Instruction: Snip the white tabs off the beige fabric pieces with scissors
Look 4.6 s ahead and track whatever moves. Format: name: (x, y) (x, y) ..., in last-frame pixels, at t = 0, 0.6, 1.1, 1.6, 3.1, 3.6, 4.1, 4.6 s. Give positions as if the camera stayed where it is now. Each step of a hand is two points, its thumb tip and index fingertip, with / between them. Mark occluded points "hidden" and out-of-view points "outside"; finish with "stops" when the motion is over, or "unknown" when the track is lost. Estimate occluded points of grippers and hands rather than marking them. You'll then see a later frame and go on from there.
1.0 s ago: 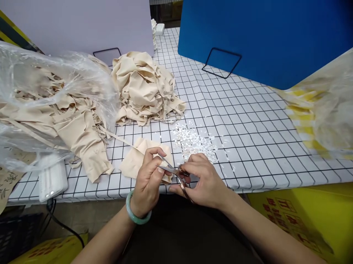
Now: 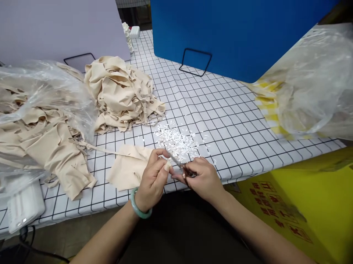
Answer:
metal scissors: (182, 168) (149, 152) (137, 146) (138, 155) (155, 176) (178, 163) (150, 172) (118, 68)
beige fabric piece with straps: (131, 166) (131, 172) (121, 175) (122, 178) (133, 171) (134, 174) (135, 175) (103, 93)
left hand: (168, 164)/(174, 176) (120, 152)/(123, 154) (117, 172)/(125, 174) (121, 176)/(132, 186) (138, 174)/(146, 182) (160, 167)/(165, 177) (121, 190)/(128, 185) (109, 116)/(110, 103)
right hand: (173, 172)/(190, 178) (135, 165)/(145, 156) (121, 161)/(129, 152) (120, 176)/(131, 163) (143, 187)/(164, 185) (171, 167)/(186, 169) (148, 183)/(146, 181) (112, 84)/(117, 76)

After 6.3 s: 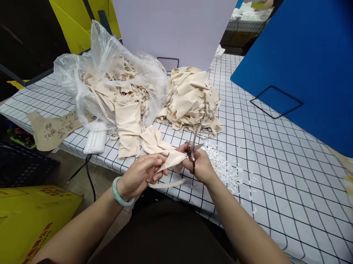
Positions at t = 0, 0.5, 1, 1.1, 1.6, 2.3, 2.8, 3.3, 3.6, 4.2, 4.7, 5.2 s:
metal scissors: (192, 149) (198, 138) (176, 165) (187, 161) (184, 167) (197, 178) (197, 178) (205, 183) (220, 188) (198, 166) (201, 142) (193, 145)
beige fabric piece with straps: (163, 150) (171, 147) (162, 148) (165, 152) (163, 147) (169, 147) (170, 146) (175, 148) (184, 151) (172, 165) (179, 169) (176, 171)
left hand: (166, 160)/(169, 165) (170, 163)/(174, 173) (168, 164)/(165, 174) (170, 169)/(168, 180) (177, 160)/(182, 170) (187, 167)/(188, 178) (190, 170)/(193, 179) (202, 173)/(204, 184) (219, 178)/(221, 186) (147, 138)/(157, 130) (154, 145)/(158, 147) (169, 155)/(166, 162)
right hand: (177, 159)/(178, 154) (187, 147)/(188, 143) (176, 171)/(175, 165) (178, 167)/(178, 163) (167, 172)/(174, 172) (183, 188)/(197, 190) (184, 188)/(201, 194) (192, 188)/(210, 198) (208, 186)/(223, 203) (183, 166)/(190, 165) (188, 145)/(193, 145) (174, 149)/(182, 141)

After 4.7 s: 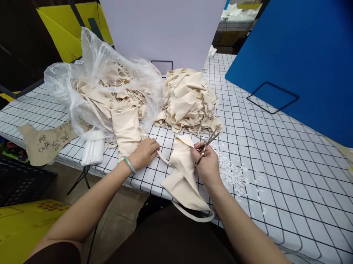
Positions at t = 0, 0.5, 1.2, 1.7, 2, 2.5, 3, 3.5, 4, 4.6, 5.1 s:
metal scissors: (205, 145) (197, 149) (196, 172) (210, 185) (209, 185) (212, 188) (250, 190) (203, 148) (199, 110) (187, 145) (197, 159)
beige fabric piece with straps: (184, 175) (182, 179) (182, 180) (187, 169) (184, 166) (185, 164) (191, 175) (188, 149) (186, 90) hidden hidden
beige fabric piece with straps: (127, 130) (127, 130) (127, 130) (127, 130) (127, 130) (127, 130) (127, 130) (127, 130) (127, 130) (150, 144) (177, 165)
left hand: (156, 151)/(160, 153) (174, 162)/(170, 169) (178, 158)/(184, 168) (201, 174)/(205, 186) (201, 175)/(207, 187) (210, 179)/(215, 191) (205, 174)/(203, 182) (178, 151)/(185, 152) (193, 124)/(195, 116) (163, 146)/(167, 147) (172, 151)/(175, 151)
right hand: (191, 149)/(197, 149) (177, 154)/(185, 145) (178, 181)/(181, 176) (196, 195)/(214, 199) (196, 195)/(215, 201) (200, 194)/(218, 204) (224, 190)/(232, 183) (190, 153)/(191, 148) (191, 116)/(196, 117) (171, 150)/(179, 146) (186, 162)/(194, 155)

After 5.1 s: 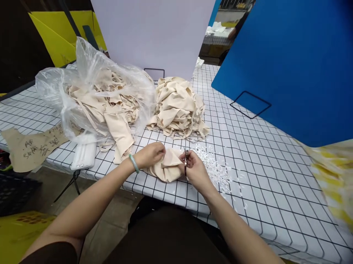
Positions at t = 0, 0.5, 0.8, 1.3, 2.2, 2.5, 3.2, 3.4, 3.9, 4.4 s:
metal scissors: (185, 160) (173, 148) (158, 135) (207, 132) (186, 139) (188, 155) (196, 140) (194, 143) (178, 138) (212, 135)
beige fabric piece with straps: (167, 166) (150, 135) (146, 115) (132, 129) (153, 147) (149, 159) (161, 153) (163, 151) (156, 150) (162, 149)
left hand: (162, 153)/(166, 152) (146, 110)/(147, 112) (130, 89)/(130, 93) (113, 115)/(112, 120) (120, 145)/(119, 147) (112, 163)/(113, 159) (131, 137)/(135, 134) (146, 141)/(145, 139) (136, 131)/(133, 127) (132, 128)/(129, 121)
right hand: (175, 163)/(182, 156) (164, 153)/(171, 147) (146, 141)/(156, 135) (182, 142)/(192, 138) (174, 143)/(180, 138) (177, 160)/(185, 159) (186, 143)/(195, 141) (188, 147)/(193, 146) (177, 143)/(182, 141) (194, 138)/(205, 136)

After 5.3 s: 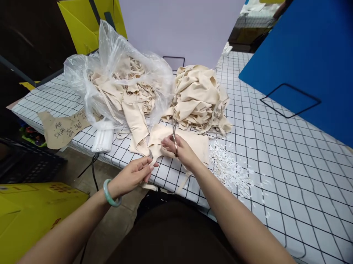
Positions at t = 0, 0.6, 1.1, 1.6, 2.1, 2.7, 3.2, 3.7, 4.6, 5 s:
metal scissors: (174, 138) (167, 152) (174, 160) (213, 174) (223, 183) (221, 183) (228, 188) (257, 186) (189, 171) (207, 155)
beige fabric piece with straps: (179, 147) (178, 149) (183, 159) (174, 158) (193, 159) (194, 159) (200, 161) (199, 156) (168, 145) (174, 149)
left hand: (157, 165)/(155, 170) (156, 156)/(158, 165) (157, 150)/(162, 161) (198, 156)/(202, 168) (216, 167)/(216, 180) (216, 169)/(219, 183) (229, 174)/(226, 186) (221, 163)/(217, 177) (179, 156)/(175, 161) (180, 169)/(180, 177)
right hand: (162, 140)/(165, 142) (158, 157)/(163, 153) (156, 167)/(165, 164) (201, 181)/(210, 178) (211, 188)/(228, 199) (210, 187)/(225, 199) (217, 186)/(232, 204) (236, 181)/(245, 183) (177, 173)/(185, 163) (192, 159)/(199, 155)

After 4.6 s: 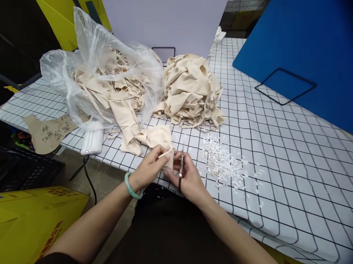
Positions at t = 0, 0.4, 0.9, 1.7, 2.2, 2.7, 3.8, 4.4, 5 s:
metal scissors: (181, 169) (198, 150) (180, 170) (197, 181) (197, 183) (206, 188) (201, 121) (197, 102) (184, 153)
beige fabric piece with straps: (158, 143) (164, 146) (159, 141) (169, 146) (172, 146) (176, 148) (176, 123) (182, 71) hidden
beige fabric piece with straps: (126, 123) (126, 123) (126, 123) (126, 123) (126, 123) (126, 123) (126, 123) (125, 119) (158, 147)
left hand: (169, 153)/(166, 158) (171, 166)/(172, 174) (176, 147)/(182, 158) (189, 171)/(192, 181) (192, 176)/(195, 186) (203, 179)/(206, 190) (167, 106)/(167, 115) (137, 120)/(135, 116) (159, 148)/(161, 147)
right hand: (167, 171)/(177, 160) (183, 156)/(190, 151) (167, 166)/(174, 162) (184, 191)/(197, 192) (183, 192)/(201, 198) (192, 190)/(212, 204) (190, 128)/(192, 119) (181, 107)/(191, 104) (177, 157)/(182, 154)

